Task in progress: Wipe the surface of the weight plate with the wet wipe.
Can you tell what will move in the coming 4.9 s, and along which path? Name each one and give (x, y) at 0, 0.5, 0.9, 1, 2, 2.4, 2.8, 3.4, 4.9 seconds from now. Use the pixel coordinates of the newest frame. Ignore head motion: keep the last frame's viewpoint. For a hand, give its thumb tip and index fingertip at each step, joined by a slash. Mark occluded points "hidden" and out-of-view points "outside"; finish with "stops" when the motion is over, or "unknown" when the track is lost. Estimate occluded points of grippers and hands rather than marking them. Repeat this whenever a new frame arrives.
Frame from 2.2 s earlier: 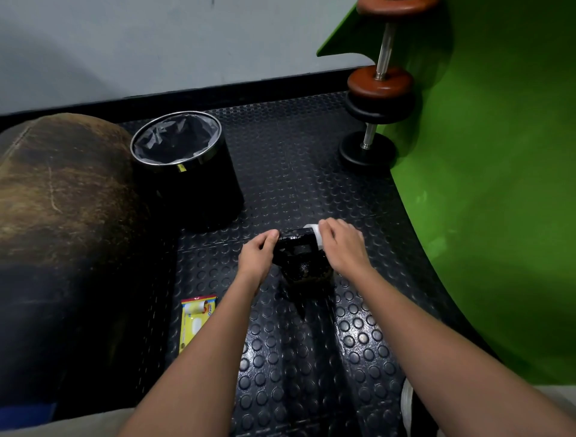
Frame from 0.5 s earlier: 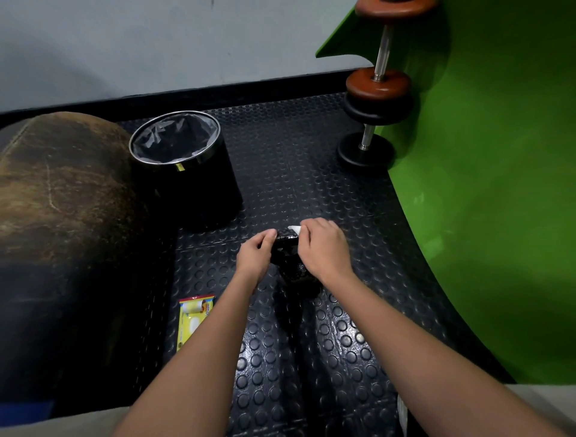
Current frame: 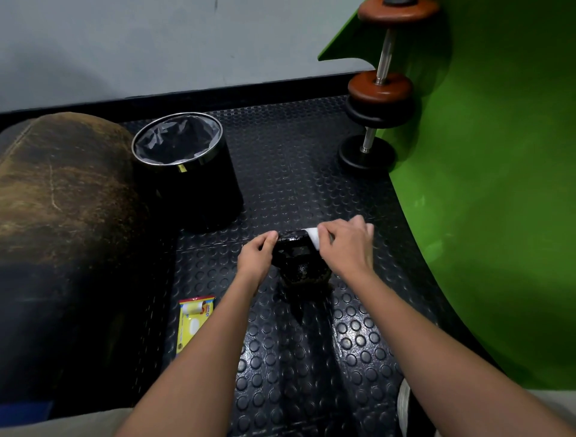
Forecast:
white wet wipe: (313, 236) (314, 233) (320, 234) (316, 231) (335, 238) (330, 233) (332, 231) (317, 239) (317, 242)
right hand: (324, 224)/(320, 235) (327, 225)/(321, 225) (332, 227)/(323, 229) (326, 227)/(317, 230) (339, 237)/(350, 228) (326, 240)/(340, 227) (329, 234)/(335, 231) (339, 233)/(311, 235) (344, 227)/(311, 229)

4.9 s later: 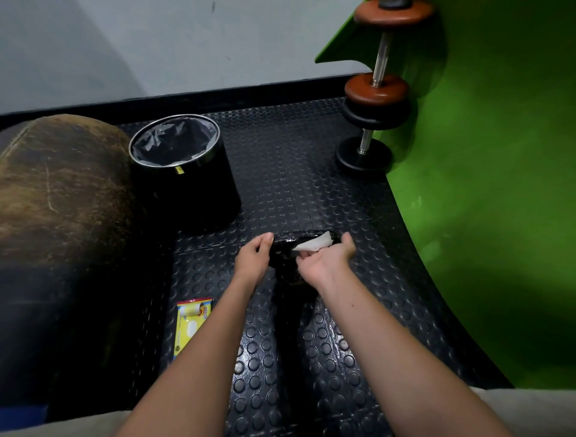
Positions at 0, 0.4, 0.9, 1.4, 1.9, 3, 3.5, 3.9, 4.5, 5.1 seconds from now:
white wet wipe: (314, 243) (322, 248) (323, 245) (322, 244) (314, 246) (304, 247) (306, 246) (320, 249) (308, 247) (302, 251)
right hand: (341, 229)/(308, 231) (345, 234)/(319, 232) (351, 235)/(322, 235) (349, 232)/(319, 234) (339, 229)/(311, 235) (333, 231)/(301, 237) (332, 229)/(302, 234) (347, 234)/(316, 232) (337, 230)/(302, 231) (329, 233)/(299, 231)

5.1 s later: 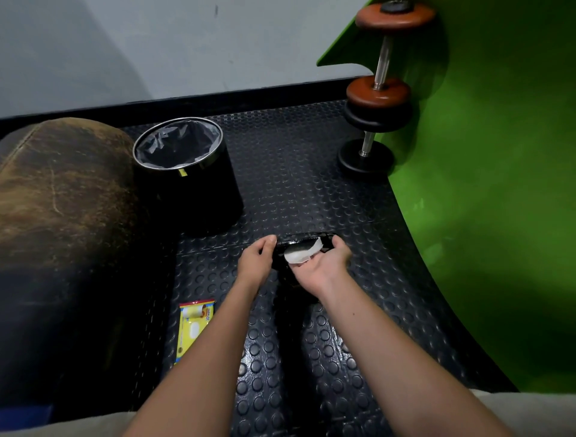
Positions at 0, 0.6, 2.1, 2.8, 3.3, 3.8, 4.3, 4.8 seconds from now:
white wet wipe: (304, 253) (320, 247) (319, 237) (340, 250) (327, 240) (344, 270) (337, 242) (328, 246)
black kettlebell-style weight: (287, 262) (298, 263) (301, 266) (304, 265) (301, 264) (307, 271) (305, 270) (300, 267)
right hand: (332, 235)/(301, 233) (347, 238)/(320, 234) (329, 229)/(318, 227) (345, 244)/(330, 245) (335, 237)/(328, 249) (346, 246)/(335, 251) (350, 236)/(326, 239) (345, 228)/(335, 231)

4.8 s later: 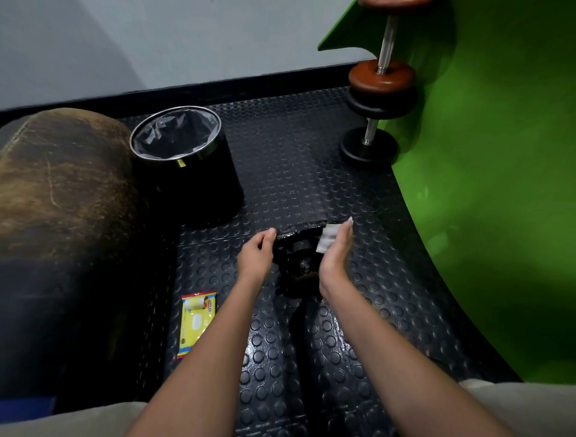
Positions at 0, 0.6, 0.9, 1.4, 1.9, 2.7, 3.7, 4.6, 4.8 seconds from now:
white wet wipe: (329, 237) (332, 248) (325, 232) (333, 227) (303, 228) (304, 237) (330, 229) (315, 228) (299, 233)
right hand: (347, 218)/(337, 221) (353, 232)/(328, 255) (341, 206)/(316, 213) (343, 214)/(332, 218) (313, 219)/(309, 234) (315, 229)/(307, 233) (344, 223)/(333, 242) (328, 220)/(319, 239) (307, 229)/(301, 235)

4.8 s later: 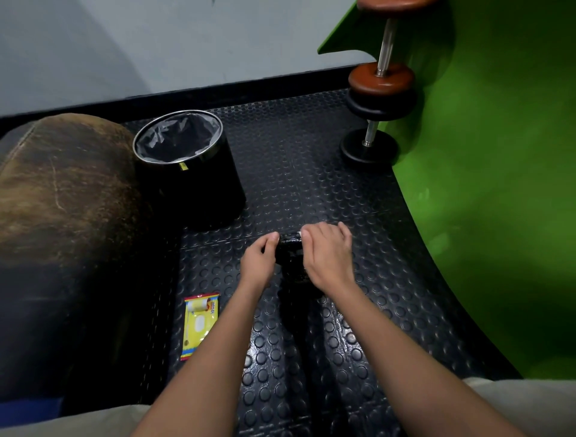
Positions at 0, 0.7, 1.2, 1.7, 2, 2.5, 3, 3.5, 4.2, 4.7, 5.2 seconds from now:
white wet wipe: (301, 234) (334, 229) (328, 240) (341, 238) (342, 244) (344, 253) (317, 230) (324, 238) (336, 239) (345, 240) (345, 237)
black kettlebell-style weight: (295, 261) (306, 264) (306, 262) (307, 262) (299, 261) (308, 263) (302, 261) (305, 263) (295, 261) (309, 263) (293, 261)
right hand: (308, 231)/(302, 236) (347, 226)/(331, 233) (340, 228)/(325, 231) (354, 222)/(339, 230) (315, 224)/(307, 233) (363, 233)/(330, 240) (329, 216)/(317, 234) (335, 227)/(326, 235) (313, 225)/(307, 239) (352, 232)/(336, 237) (312, 227)/(303, 235)

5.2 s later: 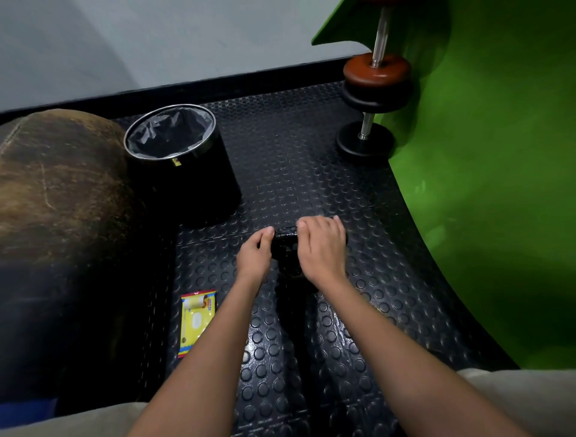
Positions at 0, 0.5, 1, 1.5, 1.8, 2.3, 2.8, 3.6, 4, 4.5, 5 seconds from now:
white wet wipe: (341, 231) (340, 228) (317, 232) (310, 234) (306, 234) (339, 244) (310, 235) (315, 227) (326, 236) (336, 231) (317, 235)
black kettlebell-style weight: (289, 256) (305, 258) (298, 257) (294, 256) (297, 256) stops
right hand: (308, 222)/(299, 230) (348, 227)/(334, 233) (312, 221)/(308, 234) (313, 217)/(310, 231) (315, 221)/(307, 232) (349, 230)/(333, 233) (320, 224)/(310, 220) (329, 215)/(316, 225) (338, 225)/(327, 225) (352, 223)/(338, 225) (331, 224)/(322, 223)

